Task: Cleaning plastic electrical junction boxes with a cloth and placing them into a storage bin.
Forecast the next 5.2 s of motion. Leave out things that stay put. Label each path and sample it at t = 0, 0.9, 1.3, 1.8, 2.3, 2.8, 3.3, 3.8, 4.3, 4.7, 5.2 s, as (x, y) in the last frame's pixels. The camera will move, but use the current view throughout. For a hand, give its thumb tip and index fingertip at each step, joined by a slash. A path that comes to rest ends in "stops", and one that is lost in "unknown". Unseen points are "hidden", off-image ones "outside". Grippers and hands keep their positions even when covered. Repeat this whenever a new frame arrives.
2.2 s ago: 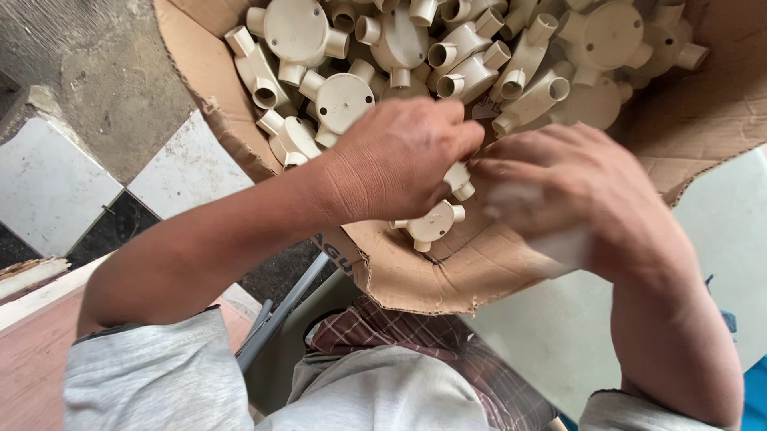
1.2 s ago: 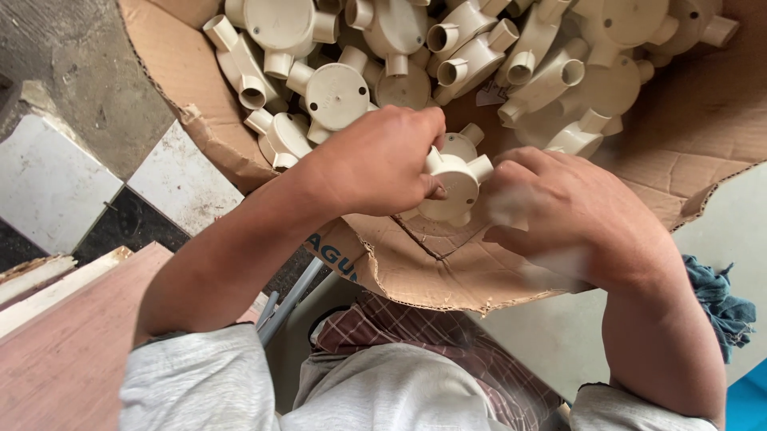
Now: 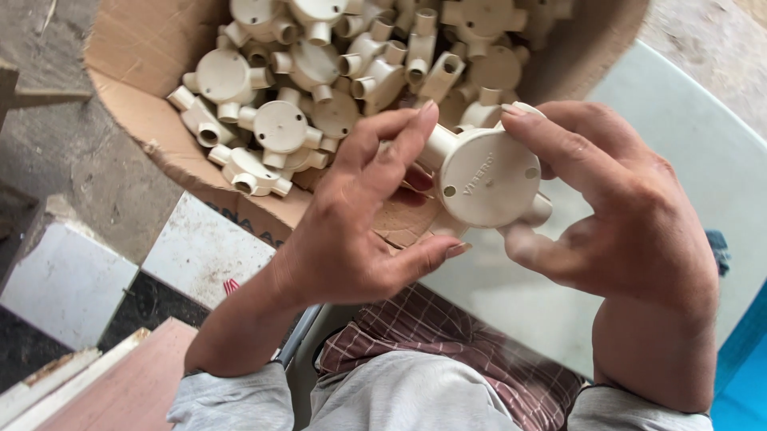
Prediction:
cream round plastic junction box: (489, 178) (606, 316) (605, 297) (612, 277) (619, 272) (604, 279) stops
dark blue cloth rag: (718, 251) (718, 251) (718, 251) (718, 251) (671, 260) (642, 269) (634, 307) (633, 295) (613, 288) (610, 306) (632, 305)
left hand: (460, 245)/(427, 109) (573, 343)/(614, 288) (569, 319)/(609, 271) (574, 298)/(621, 251) (591, 305)/(623, 247) (572, 310)/(617, 258) (575, 313)/(615, 258) (576, 305)/(616, 262) stops
right hand: (527, 219)/(513, 120) (596, 335)/(625, 298) (591, 315)/(627, 282) (597, 296)/(634, 263) (653, 295)/(655, 276) (631, 300)/(641, 290) (615, 329)/(626, 319) (604, 301)/(627, 276) (626, 285)/(637, 278) (624, 306)/(624, 301) (613, 311)/(623, 295)

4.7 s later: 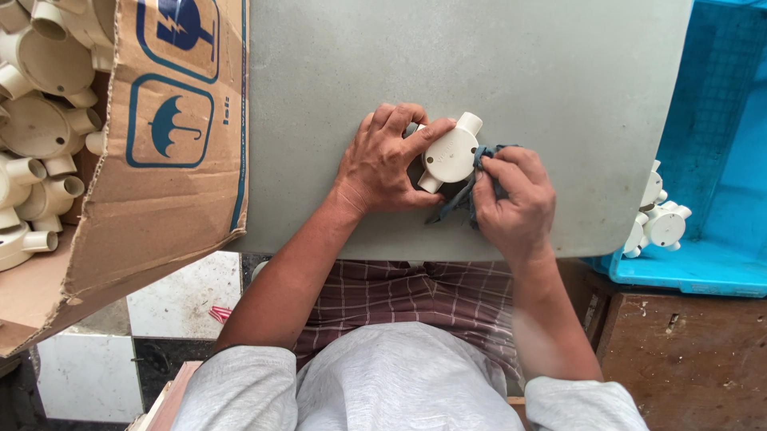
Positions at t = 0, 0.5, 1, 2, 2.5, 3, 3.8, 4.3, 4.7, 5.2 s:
cream round plastic junction box: (451, 153) (448, 154) (449, 156) (438, 154) (433, 153) (434, 150) (433, 152) (441, 153) (443, 154) (440, 163)
dark blue cloth rag: (482, 174) (497, 161) (510, 156) (475, 159) (472, 161) (470, 163) (471, 164) (474, 167) (492, 153) (494, 149)
left hand: (438, 197)/(448, 124) (439, 196)/(448, 123) (452, 202)/(457, 123) (451, 204)/(447, 125) (446, 192)/(448, 124) (446, 186)/(445, 121) (429, 202)/(440, 123) (446, 213)/(445, 122) (433, 198)/(441, 123) (442, 198)/(444, 131)
right hand: (482, 169)/(480, 163) (466, 183)/(467, 159) (458, 180)/(452, 165) (467, 150)/(463, 151) (458, 154)/(455, 153) (459, 163)/(453, 160) (461, 141)/(458, 133) (465, 155)/(462, 151) (462, 165)/(459, 161) (460, 160)/(456, 154)

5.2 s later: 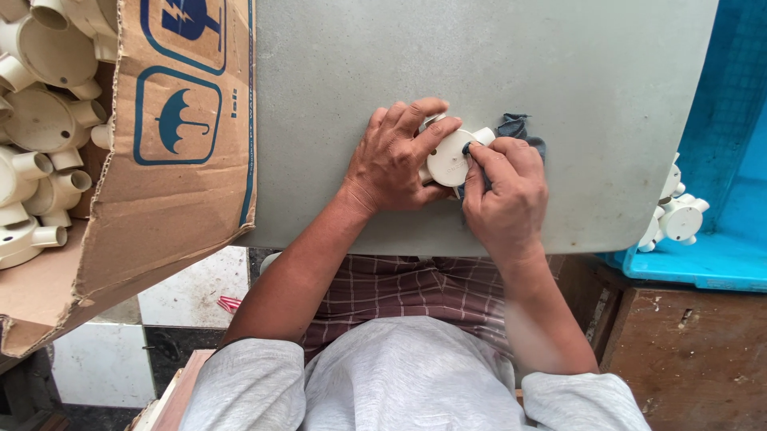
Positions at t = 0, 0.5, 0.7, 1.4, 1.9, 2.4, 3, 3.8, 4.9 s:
cream round plastic junction box: (453, 157) (452, 157) (455, 154) (455, 153) (454, 151) (455, 145) (457, 140) (456, 143) (447, 151)
dark blue cloth rag: (509, 141) (479, 161) (507, 141) (519, 144) (520, 143) (522, 141) (519, 137) (529, 135) (525, 155)
left hand: (454, 192)/(458, 123) (452, 189)/(458, 125) (453, 189)/(456, 125) (451, 191)/(454, 125) (439, 185)/(456, 118) (439, 188)/(456, 108) (460, 193)/(452, 106) (448, 193)/(466, 104) (456, 199)/(451, 123)
right hand: (474, 154)/(470, 147) (472, 127)/(469, 128) (482, 157)/(479, 151) (480, 155)/(476, 149) (478, 167)/(473, 153) (479, 160)/(472, 146) (479, 153)/(471, 140) (481, 151)/(473, 138) (466, 172)/(462, 159)

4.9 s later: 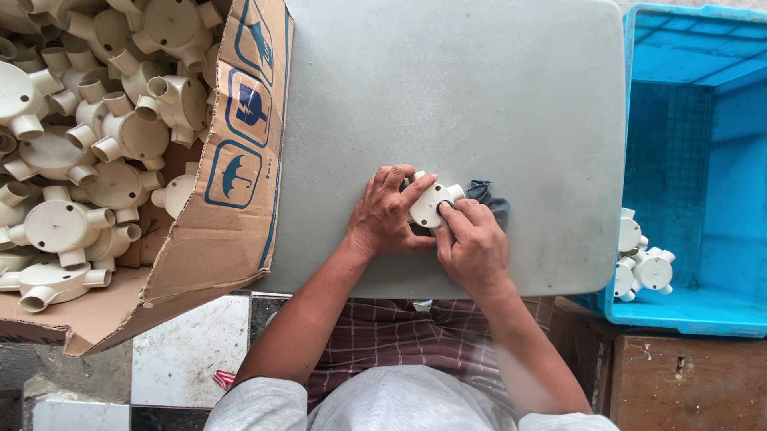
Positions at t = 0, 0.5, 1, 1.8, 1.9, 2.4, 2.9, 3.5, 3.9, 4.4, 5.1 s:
right hand: (444, 218)/(440, 208) (431, 232)/(431, 220) (432, 229)/(429, 222) (449, 205)/(445, 199) (445, 220)/(441, 210) (453, 201)/(449, 195) (446, 209)/(441, 205) (447, 200)/(443, 197) (442, 208)/(439, 207) (446, 207)/(443, 206) (445, 205)/(441, 201)

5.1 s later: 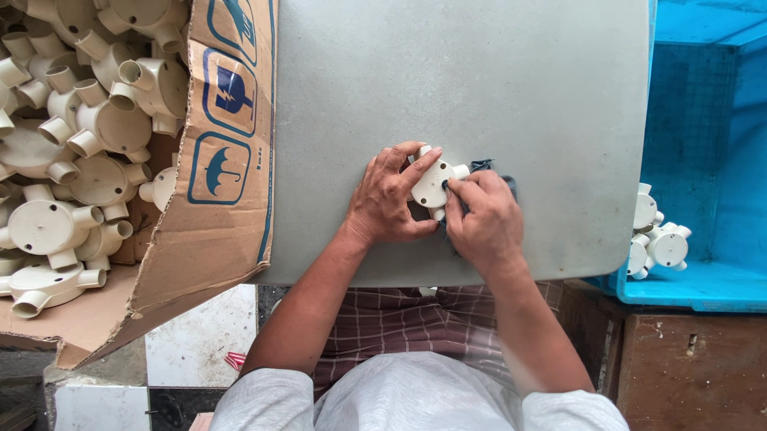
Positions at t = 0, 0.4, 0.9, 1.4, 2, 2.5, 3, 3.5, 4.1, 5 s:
dark blue cloth rag: (491, 180) (468, 182) (463, 206) (463, 208) (464, 204) (485, 184) (493, 182) (456, 212) (455, 209) (485, 174)
left hand: (433, 225)/(440, 151) (430, 225)/(439, 149) (428, 225)/(440, 152) (432, 224)/(439, 152) (434, 227)/(435, 150) (433, 208)/(432, 153) (439, 228)/(435, 157) (433, 223)/(434, 161) stops
right hand: (452, 190)/(447, 185) (451, 178)/(450, 176) (453, 168)/(453, 167) (455, 167)/(455, 169) (457, 181)/(456, 180) (446, 195)/(444, 189) (449, 189)/(444, 184) (457, 181)/(453, 172) (453, 176)/(451, 171) (439, 202)/(439, 200)

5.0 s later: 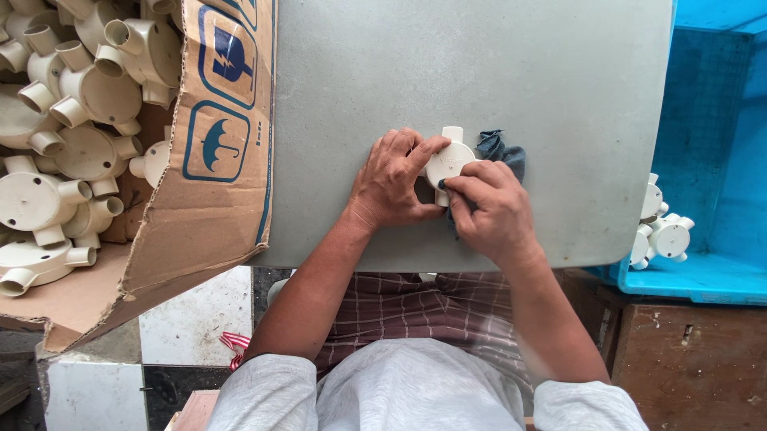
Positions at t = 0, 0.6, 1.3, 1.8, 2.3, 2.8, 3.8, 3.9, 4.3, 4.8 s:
cream round plastic junction box: (449, 166) (450, 163) (448, 160) (452, 160) (446, 177) (446, 150) (444, 168) (444, 167) (443, 167) (452, 173)
dark blue cloth rag: (497, 158) (502, 158) (504, 159) (507, 169) (502, 167) (469, 170) (488, 167) (491, 165) (489, 166) (502, 166)
left hand: (441, 208)/(445, 144) (442, 205)/(445, 141) (451, 204)/(443, 135) (454, 205)/(446, 138) (445, 188)/(453, 159) (443, 174)/(442, 124) (441, 203)/(451, 131) (438, 203)/(450, 130) (430, 195)/(448, 130) (436, 200)/(452, 137)
right hand: (448, 187)/(447, 185) (461, 191)/(450, 179) (471, 185)/(467, 170) (435, 215)/(454, 171) (452, 193)/(458, 175) (455, 163)/(477, 145) (451, 190)/(451, 164) (452, 183)/(452, 156) (437, 196)/(443, 164) (463, 191)/(474, 163)

